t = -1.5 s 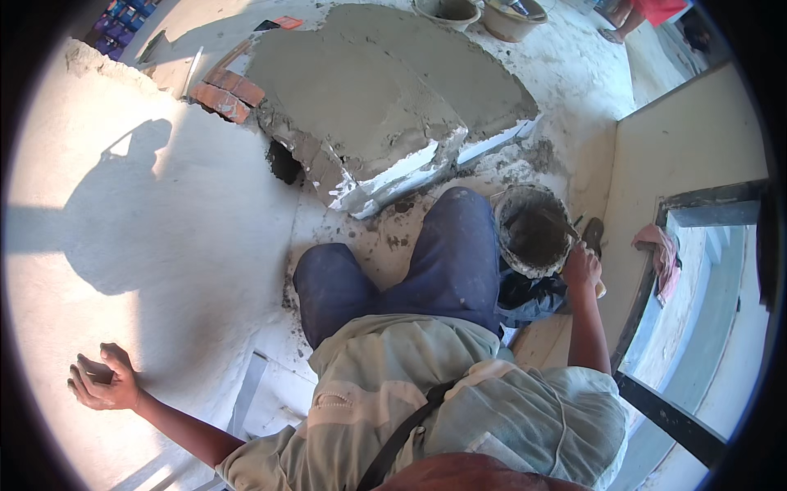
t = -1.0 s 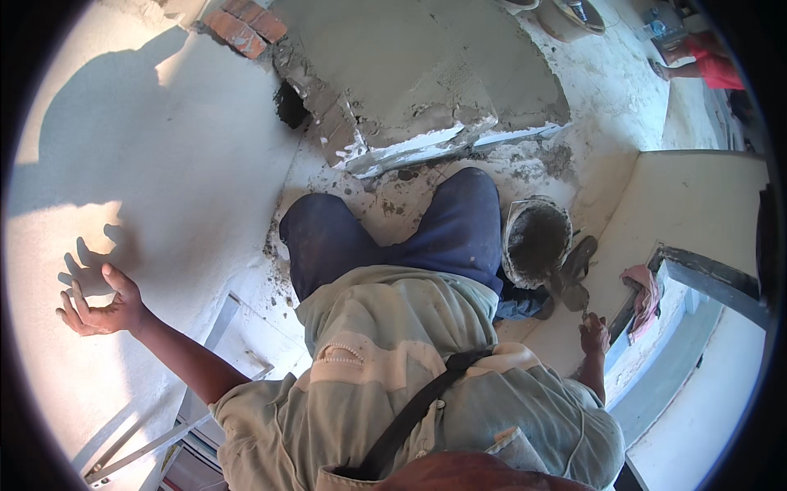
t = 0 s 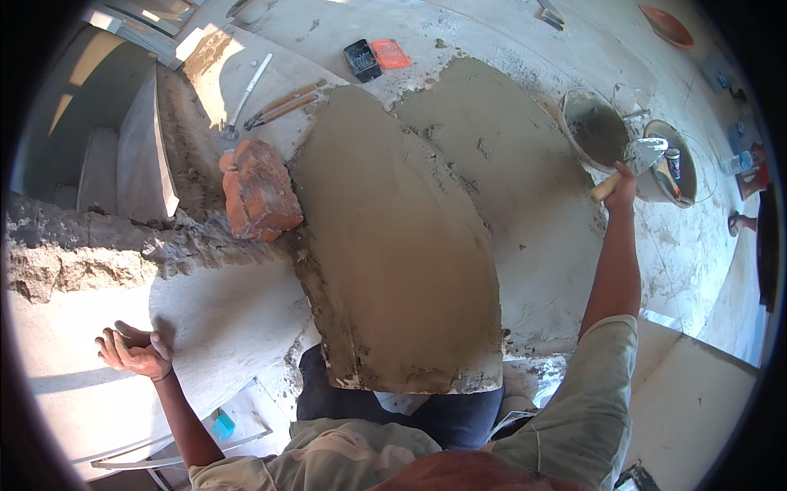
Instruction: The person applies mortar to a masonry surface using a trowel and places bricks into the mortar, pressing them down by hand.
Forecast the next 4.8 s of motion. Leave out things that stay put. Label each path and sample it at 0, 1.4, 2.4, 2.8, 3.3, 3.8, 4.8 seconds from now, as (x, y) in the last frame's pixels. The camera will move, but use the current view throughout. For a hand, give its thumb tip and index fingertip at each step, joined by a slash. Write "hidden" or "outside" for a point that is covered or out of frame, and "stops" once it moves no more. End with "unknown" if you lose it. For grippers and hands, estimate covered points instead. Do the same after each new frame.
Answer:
trowel with wooden handle: (632, 163) (681, 278) hidden (277, 486) (324, 378) (333, 363) (317, 398)
mortar bucket with wire handle: (595, 130) (642, 221) outside (261, 422) (308, 386) (322, 375) (316, 365)
left hand: (150, 332)/(113, 332) (145, 316)/(113, 313) (161, 361)/(132, 346) (222, 409)/(239, 386) (286, 380)/(288, 366) (294, 367)/(299, 352) (278, 362)/(289, 353)
right hand: (618, 164)/(616, 165) (675, 261)/(673, 251) unknown

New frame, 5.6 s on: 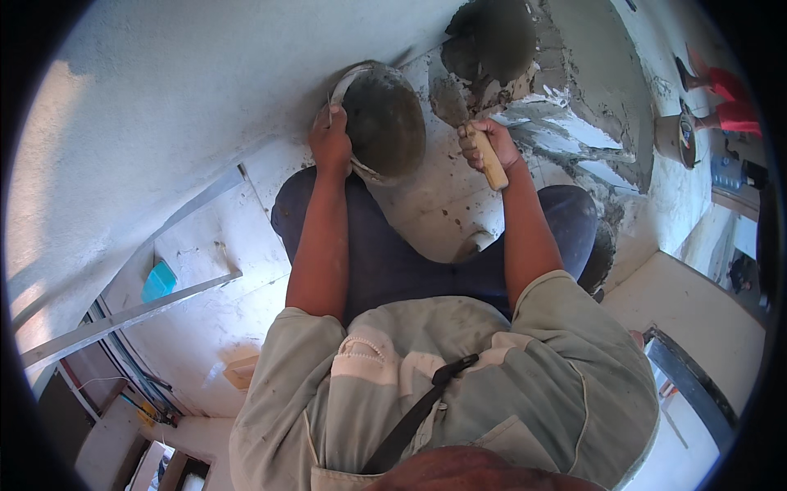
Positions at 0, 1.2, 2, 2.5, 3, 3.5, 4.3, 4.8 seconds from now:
trowel with wooden handle: (462, 120) (478, 123) (416, 172) (464, 92) (457, 65) (469, 127) (446, 139) (427, 141)
mortar bucket with wire handle: (378, 123) (395, 118) (408, 130) (386, 128) (392, 130) (391, 126) (406, 109) (401, 106)
left hand: (335, 107)/(341, 111) (349, 106)/(355, 109) (381, 108)/(377, 105) (326, 117)/(344, 119) (332, 112)/(348, 115) (335, 108)/(351, 115) (358, 107)/(338, 111) unknown
right hand: (474, 126)/(467, 135) (483, 130)/(472, 136) (417, 187)/(419, 192) (462, 102)/(458, 110) (447, 58)/(444, 66) (455, 132)/(449, 140) (439, 157)/(449, 153) outside

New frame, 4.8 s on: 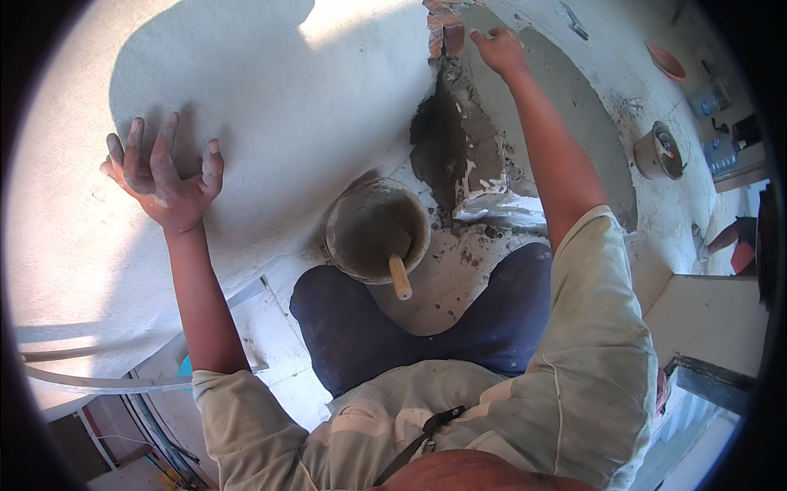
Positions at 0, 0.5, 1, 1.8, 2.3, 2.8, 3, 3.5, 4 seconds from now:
red clay brick: (453, 34) (461, 34) (465, 32) (444, 170) (434, 165) (441, 161) stops
left hand: (207, 134)/(175, 119) (211, 135)/(176, 118) (197, 132)/(170, 117) (447, 184)/(428, 171) (437, 157)/(442, 161) (444, 154)/(446, 160) stops
right hand: (468, 34)/(492, 35) (463, 21)/(474, 23) (477, 36)/(482, 42) (462, 219)/(490, 191) (479, 274)/(486, 250) (473, 289)/(475, 269) (472, 291)/(474, 272) (469, 281)/(471, 262) (457, 278)/(455, 260)

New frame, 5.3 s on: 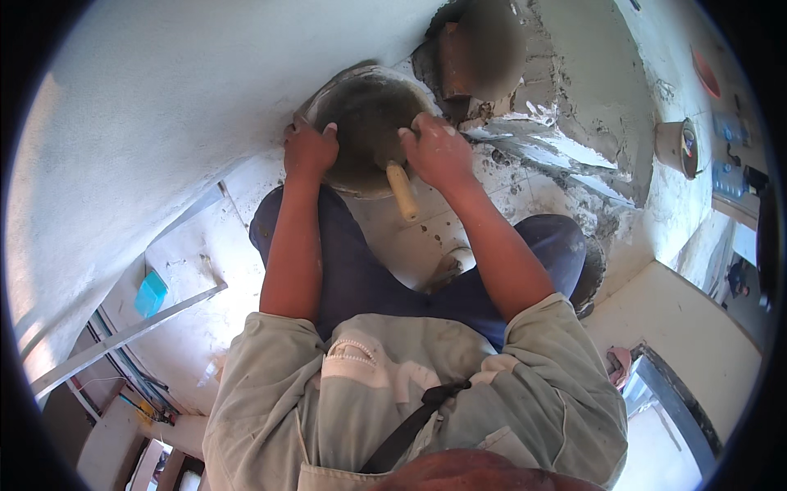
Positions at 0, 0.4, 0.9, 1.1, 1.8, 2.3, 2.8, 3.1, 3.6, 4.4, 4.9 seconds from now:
trowel with wooden handle: (392, 166) (409, 158) (396, 181) (396, 181) (396, 181) (396, 181) (396, 181) (396, 181) (405, 180) (427, 166) (387, 196)
mortar bucket with wire handle: (371, 129) (389, 131) (362, 136) (360, 135) (358, 142) (360, 141) (360, 139) (365, 139) (382, 152) (393, 162) (382, 151)
red clay brick: (455, 59) (455, 59) (451, 56) (455, 55) (451, 64) (449, 75) (447, 74) (444, 90) (460, 99) stops
left hand: (326, 121)/(297, 117) (334, 99)/(331, 104) (309, 95)/(298, 99) (306, 93)/(298, 95) (305, 90)/(306, 95) (308, 90)/(306, 99) (308, 94)/(295, 97) (311, 95)/(294, 100) (345, 102)/(338, 110) (387, 115)/(373, 117) (342, 100)/(340, 116)
right hand: (413, 140)/(419, 136) (413, 173)/(421, 165) (450, 83)/(458, 83) (454, 79)/(464, 73) (452, 78)/(464, 50) (452, 93)/(464, 65) (443, 105)/(453, 79) (439, 144)/(453, 131) (422, 210)/(433, 190) (433, 178)/(440, 173) (397, 206)/(396, 222)

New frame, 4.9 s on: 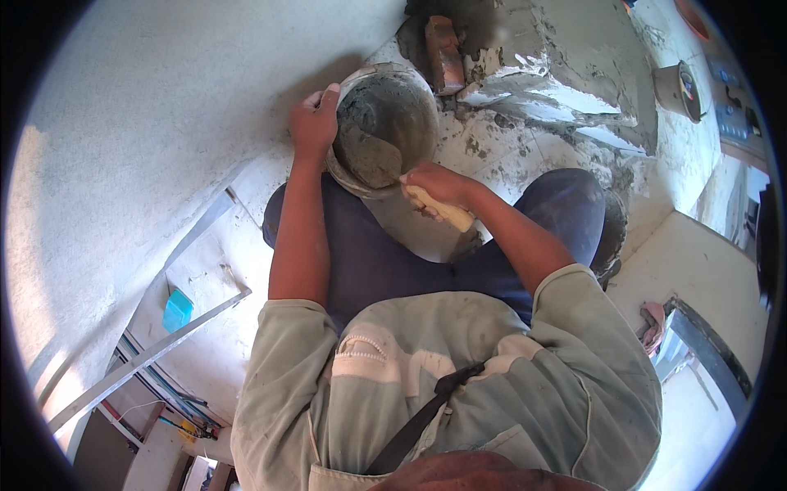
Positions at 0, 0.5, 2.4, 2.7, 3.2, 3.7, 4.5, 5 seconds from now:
trowel with wooden handle: (393, 174) (428, 50) (443, 90) (450, 82) (484, 142) (492, 173) (507, 121) (439, 11)
mortar bucket with wire handle: (381, 130) (354, 129) (339, 124) stops
red clay brick: (444, 55) (444, 55) (451, 52) (424, 42) (425, 42) (449, 49) (444, 53) (442, 68)
left hand: (332, 88)/(333, 104) (295, 96)/(297, 109) (442, 83)/(433, 75) (434, 94)/(426, 90) (434, 63)/(425, 51) (448, 65)/(439, 51) (451, 68)/(440, 67) (452, 82)/(439, 71)
right hand: (405, 182)/(407, 198) (439, 55)/(425, 65) (462, 127)/(458, 133) (471, 98)/(457, 108) (483, 211)/(494, 187) (489, 234)/(498, 213) (499, 191)/(505, 168) (415, 38)/(423, 21)

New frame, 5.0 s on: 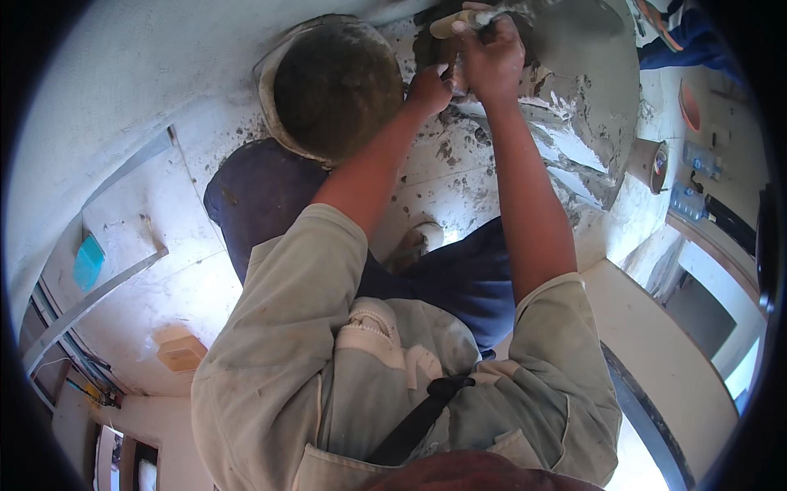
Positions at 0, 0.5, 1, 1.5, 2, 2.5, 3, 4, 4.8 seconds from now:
trowel with wooden handle: (498, 17) (441, 24) (559, 144) (461, 201) (477, 213) (404, 28) (428, 23) (521, 277) (559, 291)
red clay brick: (460, 68) (457, 82) (459, 58) (445, 65) (443, 58) (463, 53) (461, 43) (452, 61) (452, 61)
left hand: (454, 83)/(444, 67) (450, 83)/(441, 71) (459, 51)/(447, 31) (446, 40)/(449, 12) (423, 60)/(410, 54) (449, 93)/(440, 88) (438, 89)/(429, 75) (264, 95)/(236, 72) (283, 81)/(249, 73)
right hand: (459, 30)/(473, 18) (439, 26)/(444, 21) (487, 151)/(501, 136) (432, 230)/(446, 214) (455, 206)/(463, 182) (411, 50)/(412, 39) (448, 85)/(456, 64) (519, 288)/(519, 289) (565, 294)/(561, 300)

